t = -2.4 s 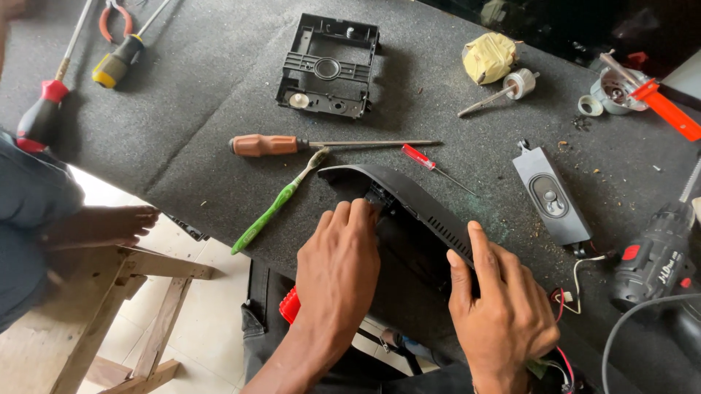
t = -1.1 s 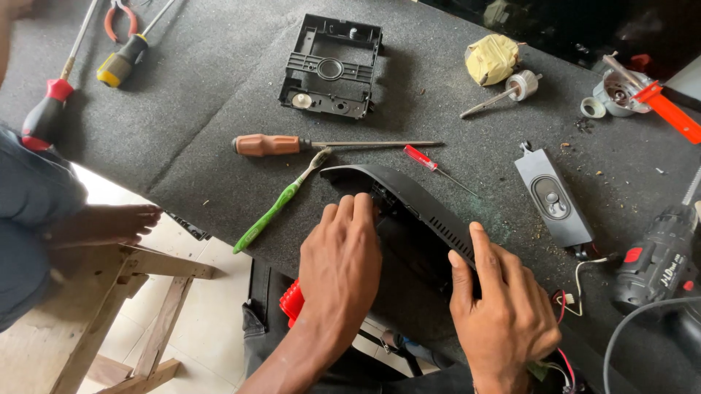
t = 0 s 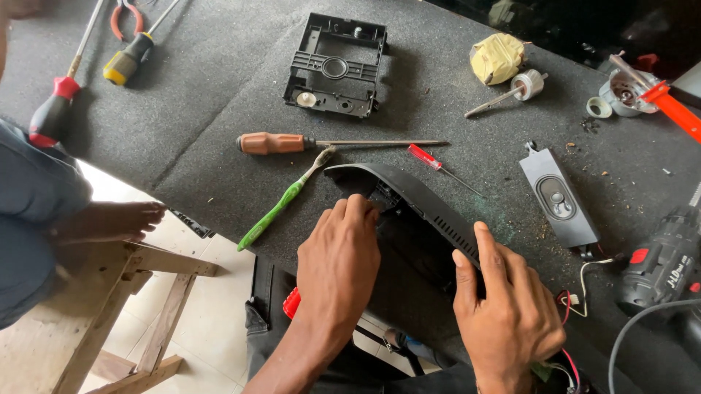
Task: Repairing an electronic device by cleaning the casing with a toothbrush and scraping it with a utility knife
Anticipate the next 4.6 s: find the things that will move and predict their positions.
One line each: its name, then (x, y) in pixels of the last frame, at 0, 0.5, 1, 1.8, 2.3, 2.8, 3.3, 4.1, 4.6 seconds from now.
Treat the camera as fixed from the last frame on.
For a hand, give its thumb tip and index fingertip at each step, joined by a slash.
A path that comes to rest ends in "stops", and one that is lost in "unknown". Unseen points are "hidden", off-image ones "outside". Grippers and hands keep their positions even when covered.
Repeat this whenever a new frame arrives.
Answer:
red utility knife: (292, 303) (289, 302) (292, 297) (287, 290) (292, 293) (286, 289) (284, 290) (295, 299) (294, 300)
left hand: (374, 214)/(363, 225) (374, 213)/(366, 222) (372, 211)/(364, 217) (372, 204)/(362, 214) (368, 209)/(364, 218) (370, 203)/(358, 207) (369, 204)/(359, 208) (373, 210)/(363, 218) (375, 212)/(363, 218)

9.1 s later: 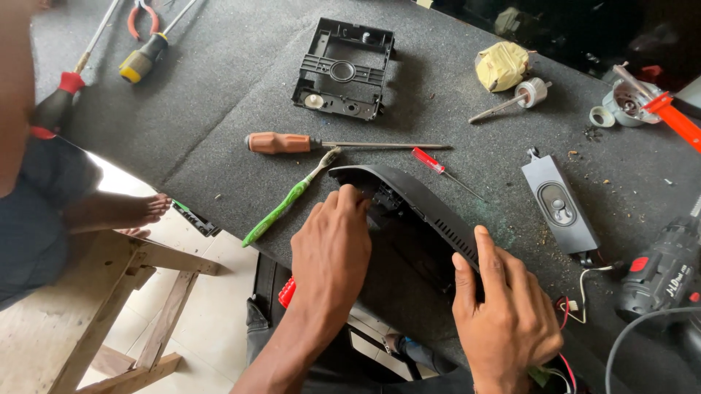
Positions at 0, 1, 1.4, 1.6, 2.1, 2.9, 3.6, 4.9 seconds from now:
red utility knife: (288, 292) (298, 297) (302, 301) (304, 300) (300, 296) (298, 297) (285, 265) (284, 256)
left hand: (369, 206)/(354, 213) (373, 208)/(362, 217) (370, 211)/(360, 217) (372, 210)/(361, 218) (370, 207)/(359, 216) (374, 211)/(360, 219) (374, 220)/(374, 204) (375, 216)/(372, 202)

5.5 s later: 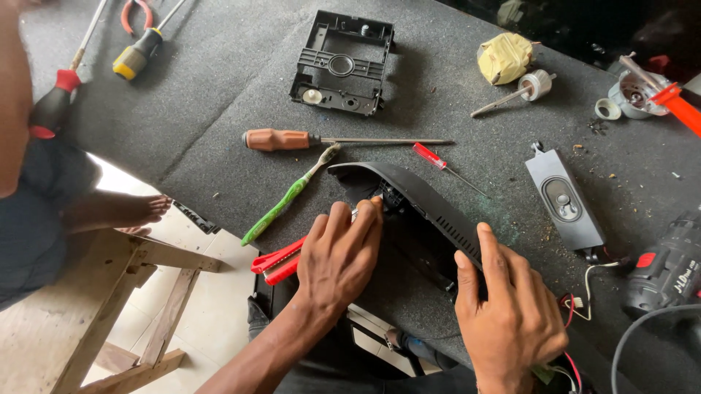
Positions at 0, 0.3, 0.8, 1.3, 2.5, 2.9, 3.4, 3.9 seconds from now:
left hand: (375, 212)/(374, 199) (375, 213)/(372, 199) (374, 216)/(373, 201) (361, 209)/(356, 213) (373, 209)/(371, 210) (381, 209)/(372, 216) (382, 211)/(374, 217) (381, 216)/(375, 216)
right hand: (460, 250)/(484, 224) (463, 249)/(487, 224) (463, 250)/(486, 226) (463, 254)/(487, 229) (475, 243)/(486, 221) (477, 239)/(488, 217) (487, 240)/(490, 217) (486, 245)/(492, 220)

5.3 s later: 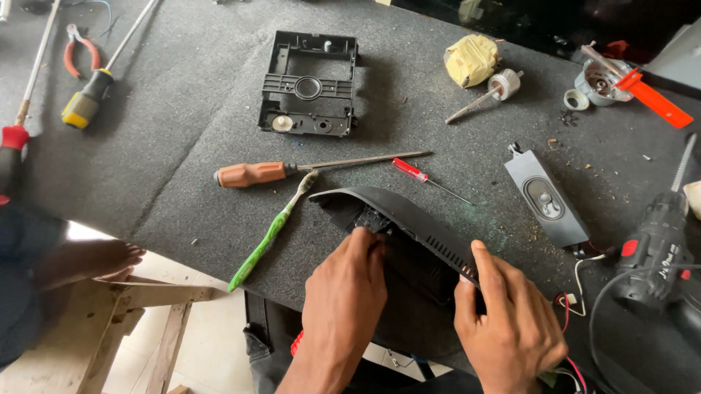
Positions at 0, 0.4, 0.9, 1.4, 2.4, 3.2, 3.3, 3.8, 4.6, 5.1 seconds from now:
red utility knife: (297, 344) (245, 291) (267, 293) (279, 286) (279, 288) (283, 294) (282, 295) (285, 298) (281, 300) (278, 299)
left hand: (379, 250)/(372, 256) (352, 239)/(354, 235) (357, 253)/(366, 228) (368, 245)/(375, 230) (367, 241)/(374, 237) (376, 243)/(378, 240) (368, 247)/(375, 239) (376, 243)/(378, 239) (369, 245)/(376, 242) (363, 250)/(373, 247)
right hand: (481, 266)/(478, 243) (467, 258)/(476, 238) (476, 254)/(476, 234) (478, 254)/(478, 235) (478, 256)/(477, 239) (481, 257)/(478, 241) stops

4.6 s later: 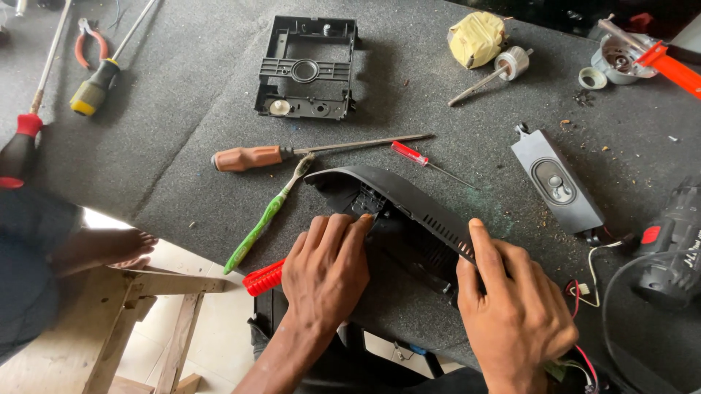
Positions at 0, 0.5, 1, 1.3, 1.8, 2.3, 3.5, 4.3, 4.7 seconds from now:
left hand: (359, 224)/(367, 221) (354, 230)/(365, 227) (357, 224)/(367, 219) (358, 228)/(366, 223) (355, 231)/(367, 223) (349, 231)/(365, 225) (361, 231)/(368, 222) (360, 239)/(366, 224) (355, 239)/(363, 235)

